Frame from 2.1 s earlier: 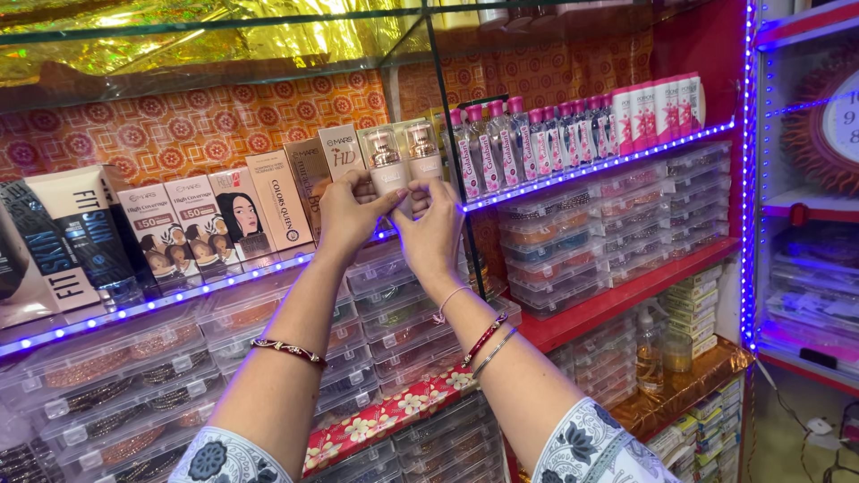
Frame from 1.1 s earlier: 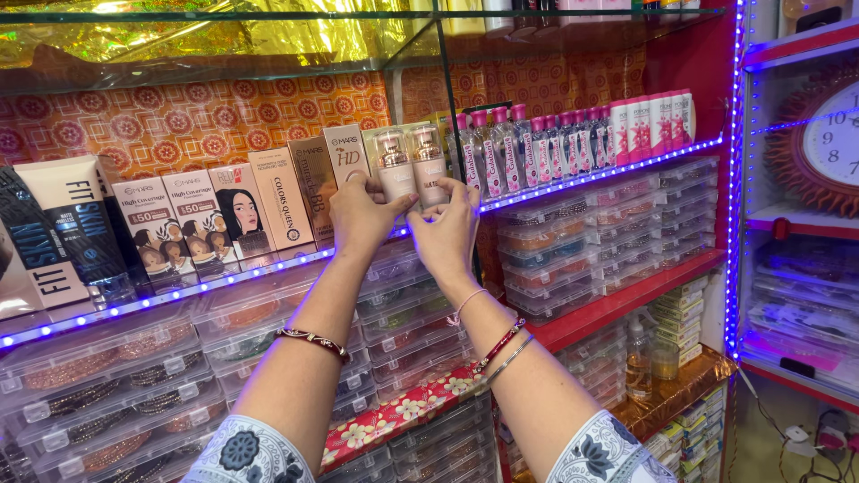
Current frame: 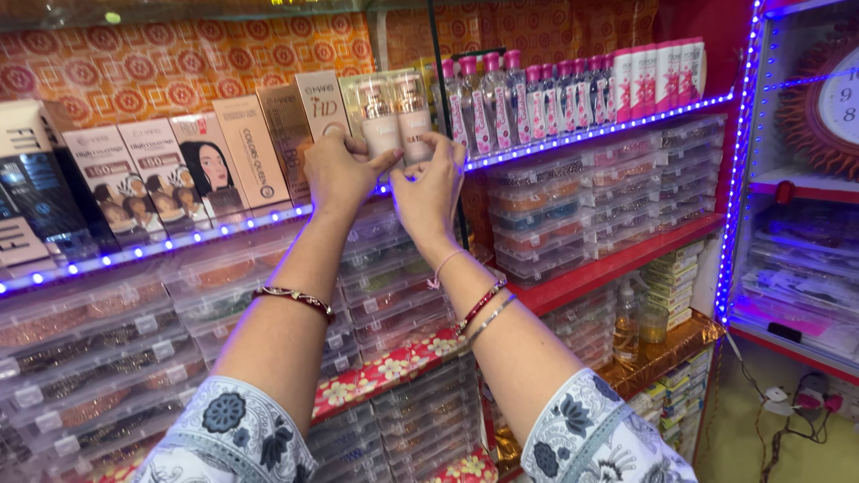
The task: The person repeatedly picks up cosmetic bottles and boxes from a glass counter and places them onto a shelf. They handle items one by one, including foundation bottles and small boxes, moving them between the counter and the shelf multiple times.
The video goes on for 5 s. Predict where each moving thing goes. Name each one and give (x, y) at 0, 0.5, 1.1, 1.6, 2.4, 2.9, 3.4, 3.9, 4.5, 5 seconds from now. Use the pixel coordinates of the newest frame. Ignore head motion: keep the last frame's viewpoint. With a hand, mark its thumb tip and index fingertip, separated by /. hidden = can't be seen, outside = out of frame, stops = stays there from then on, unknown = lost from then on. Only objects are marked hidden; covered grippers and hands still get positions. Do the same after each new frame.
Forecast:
pale foundation bottle with gold pump and clear cap: (378, 119) (387, 124) (385, 123) (382, 128) (380, 126) (373, 124) (371, 124) (372, 126) (368, 133) (434, 121)
pale foundation bottle with gold pump and clear cap: (413, 117) (419, 115) (416, 116) (414, 121) (412, 118) (412, 118) (408, 117) (408, 121) (403, 127) (466, 118)
left hand: (400, 157)/(356, 153) (364, 140)/(356, 144) (380, 161)/(353, 155) (380, 160)/(370, 152) (349, 152)/(361, 146) (375, 159)/(365, 156) (386, 160)/(358, 159) (389, 163)/(360, 167) (383, 168)/(351, 172) (364, 181)/(369, 164)
right hand: (399, 170)/(425, 135) (406, 166)/(425, 154) (409, 167)/(426, 156) (400, 168)/(420, 154) (380, 165)/(399, 147) (387, 166)/(395, 148) (390, 161)/(400, 157) (392, 163)/(402, 162) (387, 170)/(396, 165) (374, 183)/(379, 172)

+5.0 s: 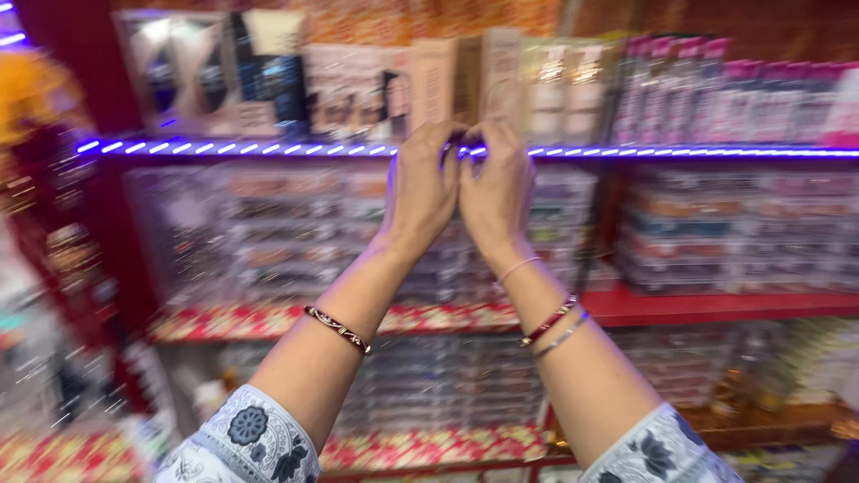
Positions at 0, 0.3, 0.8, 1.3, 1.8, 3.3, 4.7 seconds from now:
left hand: (454, 148)/(463, 130) (334, 183)/(341, 167) outside unknown
right hand: (463, 151)/(472, 141) (347, 188)/(353, 178) outside unknown

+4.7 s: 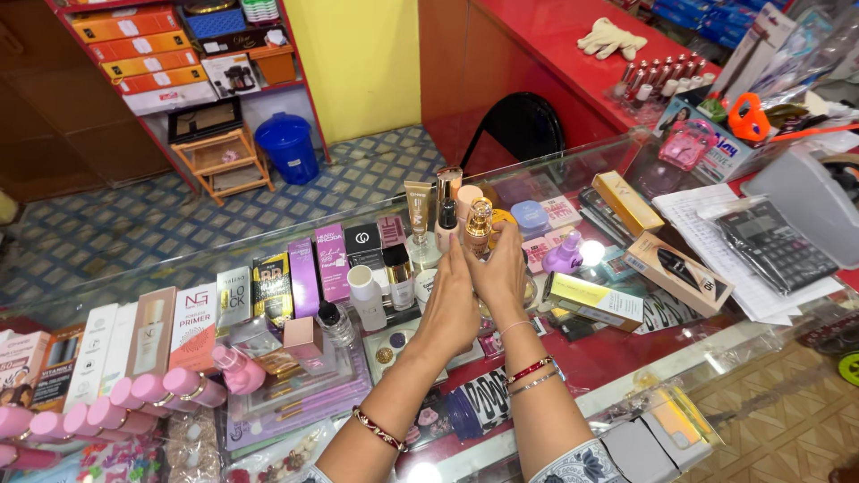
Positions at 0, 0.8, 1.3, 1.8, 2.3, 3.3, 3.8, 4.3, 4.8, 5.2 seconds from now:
tan foundation bottle with gold pump: (479, 228) (483, 233) (331, 281) outside hidden hidden hidden hidden hidden hidden
left hand: (461, 296)/(448, 235) (474, 303)/(449, 240) (354, 335)/(297, 271) outside unknown
right hand: (460, 242)/(498, 227) (468, 252)/(492, 228) (340, 312)/(361, 265) outside unknown

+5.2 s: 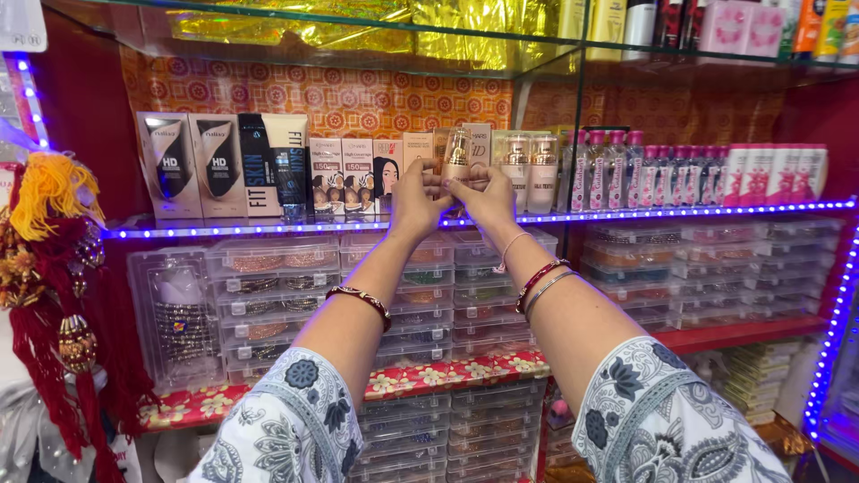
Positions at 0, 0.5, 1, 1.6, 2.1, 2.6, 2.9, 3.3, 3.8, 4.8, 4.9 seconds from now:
tan foundation bottle with gold pump: (456, 162) (451, 161) (450, 165) (447, 164) (443, 168) (440, 170) stops
left hand: (451, 198)/(436, 163) (447, 199)/(439, 169) (448, 203)/(435, 183) (446, 202)/(430, 189) (437, 209)/(425, 197) (432, 212)/(421, 199) (432, 209)/(420, 199) (430, 214)/(419, 202) (428, 216)/(417, 201) (422, 213)/(407, 189) (423, 208)/(406, 186)
right hand: (448, 183)/(463, 175) (451, 190)/(463, 185) (451, 194)/(463, 191) (448, 193)/(460, 195) (440, 198)/(454, 203) (436, 201)/(453, 204) (437, 200)/(452, 202) (433, 202)/(458, 201) (432, 205)/(450, 208) (431, 204)/(459, 189) (431, 202)/(456, 189)

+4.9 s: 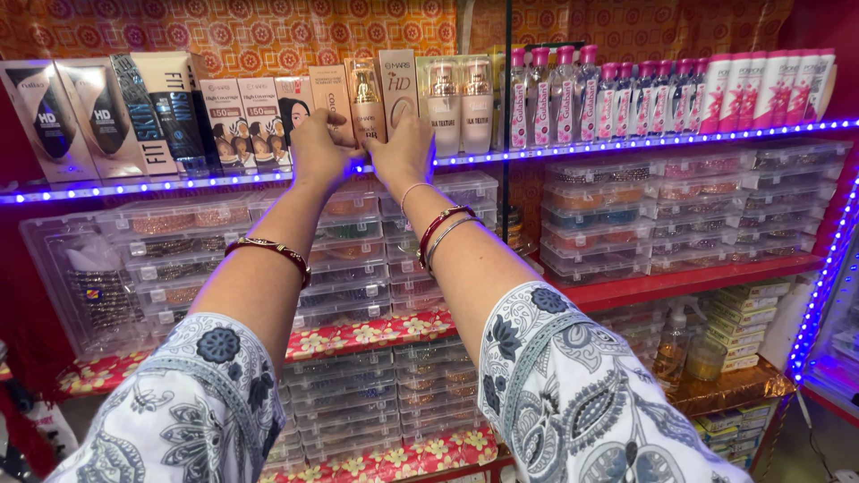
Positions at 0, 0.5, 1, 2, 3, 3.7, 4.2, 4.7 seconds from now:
tan foundation bottle with gold pump: (366, 103) (419, 75) hidden hidden hidden hidden hidden hidden
left hand: (362, 150)/(341, 125) (358, 148)/(346, 108) (118, 339)/(112, 287) unknown
right hand: (365, 141)/(394, 124) (368, 140)/(373, 121) (119, 335)/(111, 306) unknown

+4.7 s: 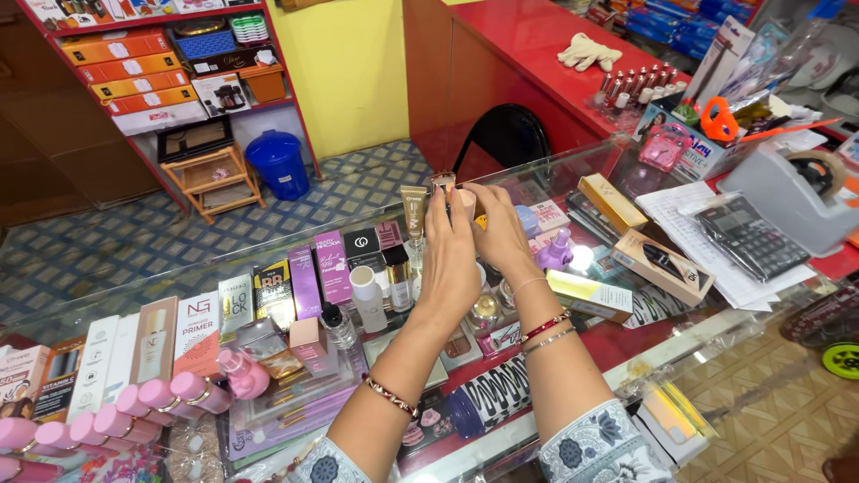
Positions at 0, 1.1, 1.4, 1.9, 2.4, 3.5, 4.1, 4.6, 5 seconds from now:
peach cosmetic bottle with round cap: (464, 208) (495, 208) (499, 209) (506, 211) (506, 211) (506, 211) hidden hidden hidden
beige foundation bottle with rose-gold metallic cap: (444, 190) (444, 190) (444, 190) (445, 190) (461, 168) outside hidden hidden hidden
left hand: (456, 258)/(448, 189) (452, 239)/(450, 206) (457, 252)/(449, 216) (458, 254)/(432, 193) (452, 221)/(422, 164) outside unknown
right hand: (471, 221)/(469, 185) (491, 199)/(496, 184) (459, 198)/(458, 151) (436, 198)/(447, 174) (451, 179)/(469, 146) outside unknown

